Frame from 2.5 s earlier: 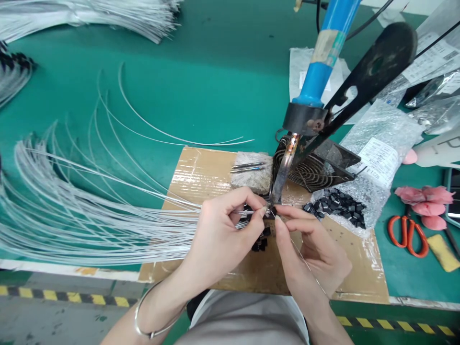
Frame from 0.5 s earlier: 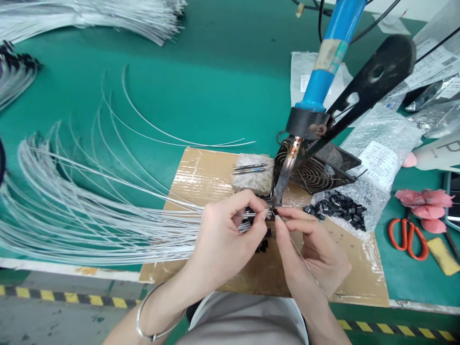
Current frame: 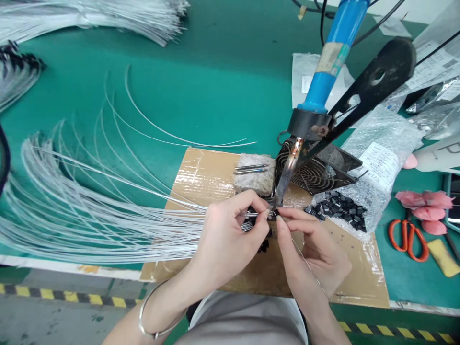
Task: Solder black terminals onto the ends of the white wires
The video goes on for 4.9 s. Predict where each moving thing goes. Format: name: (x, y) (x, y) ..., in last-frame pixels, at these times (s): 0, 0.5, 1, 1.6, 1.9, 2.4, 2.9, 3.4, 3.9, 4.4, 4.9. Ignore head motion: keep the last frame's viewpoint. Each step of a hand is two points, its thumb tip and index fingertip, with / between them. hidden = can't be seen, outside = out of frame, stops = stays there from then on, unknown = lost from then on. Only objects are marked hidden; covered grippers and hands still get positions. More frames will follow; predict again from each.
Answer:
white wire strands: (142, 188) (143, 188) (142, 189) (143, 204) (145, 204) (150, 203) (163, 213) (164, 212) hidden hidden hidden
white wire strands: (170, 136) (170, 136) (170, 136) (170, 136) (170, 136) (170, 136) (170, 136) (170, 136) (170, 136) (170, 136) (165, 129)
small black terminal: (275, 214) (275, 214) (275, 215) (265, 234) (267, 235) (269, 237) (271, 242) (271, 242) hidden hidden hidden
thin silver solder wire: (304, 260) (304, 260) (305, 261) (314, 241) (319, 246) (311, 270) (306, 274) (306, 272) hidden hidden hidden
left hand: (264, 212)/(265, 222) (263, 212)/(265, 222) (263, 213)/(265, 222) (250, 229)/(252, 240) (251, 231)/(252, 242) (253, 236)/(256, 245) (252, 242)/(254, 253) (254, 244)/(254, 254) (235, 242)/(245, 241) (220, 206)/(226, 206) (229, 139)/(232, 146)
right hand: (277, 225)/(279, 230) (276, 224)/(278, 228) (277, 224)/(278, 231) (320, 232)/(303, 227) (327, 236)/(294, 238) (282, 233)/(273, 242) (275, 230)/(279, 258) (276, 231)/(278, 259) (316, 230)/(282, 242) outside/(405, 260) (422, 250)/(381, 250)

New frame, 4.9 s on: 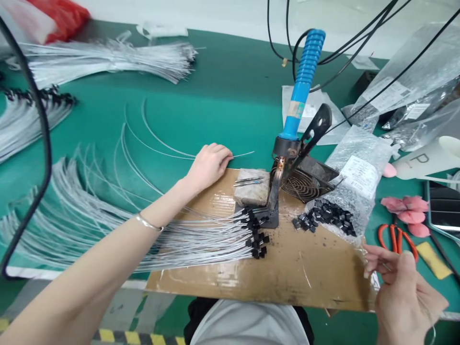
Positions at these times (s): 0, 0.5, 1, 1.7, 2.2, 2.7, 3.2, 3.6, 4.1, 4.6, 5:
white wire strands: (176, 150) (152, 144) (178, 210) (175, 208) (173, 212) (173, 214) (172, 213) (173, 212) (174, 209) stops
thin silver solder wire: hidden (382, 290) (310, 285) (303, 272) (292, 263) (304, 263) (298, 263) (294, 259) (296, 259) stops
left hand: (230, 156)/(233, 163) (194, 127)/(193, 132) (228, 246)/(216, 256) (238, 245)/(236, 255) (259, 249)/(257, 261) (260, 242)/(261, 253) (258, 248)/(265, 255) (259, 240)/(261, 255) (258, 238)/(260, 254) (259, 241)/(257, 258) (257, 238)/(257, 252)
right hand: (402, 247)/(370, 252) (375, 247)/(356, 252) (273, 260)/(266, 268) (266, 248)/(267, 264) (271, 247)/(267, 259) (283, 237)/(274, 242) (278, 242)/(271, 242) (273, 246)/(266, 243) (269, 244)/(265, 244) (268, 242)/(264, 248) (268, 240)/(264, 243)

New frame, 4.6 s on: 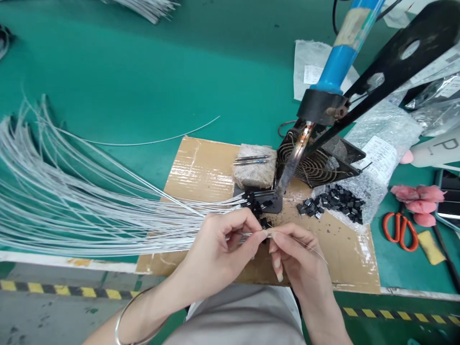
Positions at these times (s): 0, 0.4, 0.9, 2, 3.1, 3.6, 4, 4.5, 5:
small black terminal: hidden hidden hidden hidden hidden (306, 215) (305, 219) (278, 223) (274, 225)
thin silver solder wire: (311, 250) (309, 251) (309, 251) (309, 252) (309, 252) (336, 253) (344, 252) (320, 246) (317, 248)
left hand: (264, 230)/(261, 248) (260, 226)/(261, 241) (260, 225)/(262, 241) (262, 226)/(267, 238) (260, 224)/(266, 234) (257, 221)/(262, 229) (257, 222)/(263, 229) (261, 224)/(265, 234) (267, 225)/(270, 236)
right hand: (275, 232)/(268, 237) (276, 231)/(270, 232) (278, 227)/(270, 230) (277, 232)/(273, 231) (279, 229)/(271, 230) (308, 216)/(307, 218) (305, 220)/(305, 221) (280, 219)/(280, 221) (278, 221)/(278, 224)

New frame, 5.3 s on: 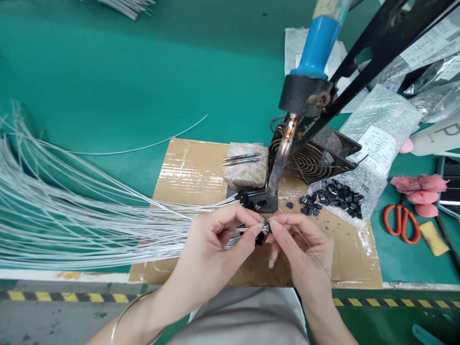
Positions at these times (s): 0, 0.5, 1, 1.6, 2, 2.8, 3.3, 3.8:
white wire strands: (134, 195) (136, 186) (138, 182) (140, 179) (138, 180) (136, 181) stops
small black terminal: (267, 227) (269, 214) (269, 203) stops
thin silver solder wire: (312, 249) (307, 244) stops
left hand: (259, 226)/(264, 239) (257, 214)/(258, 223) (258, 201)/(260, 210) stops
right hand: (270, 222)/(270, 224) (301, 222)/(288, 218) (284, 215)/(287, 231) (284, 211)/(288, 225) (283, 211)/(287, 227) (281, 212)/(286, 227) stops

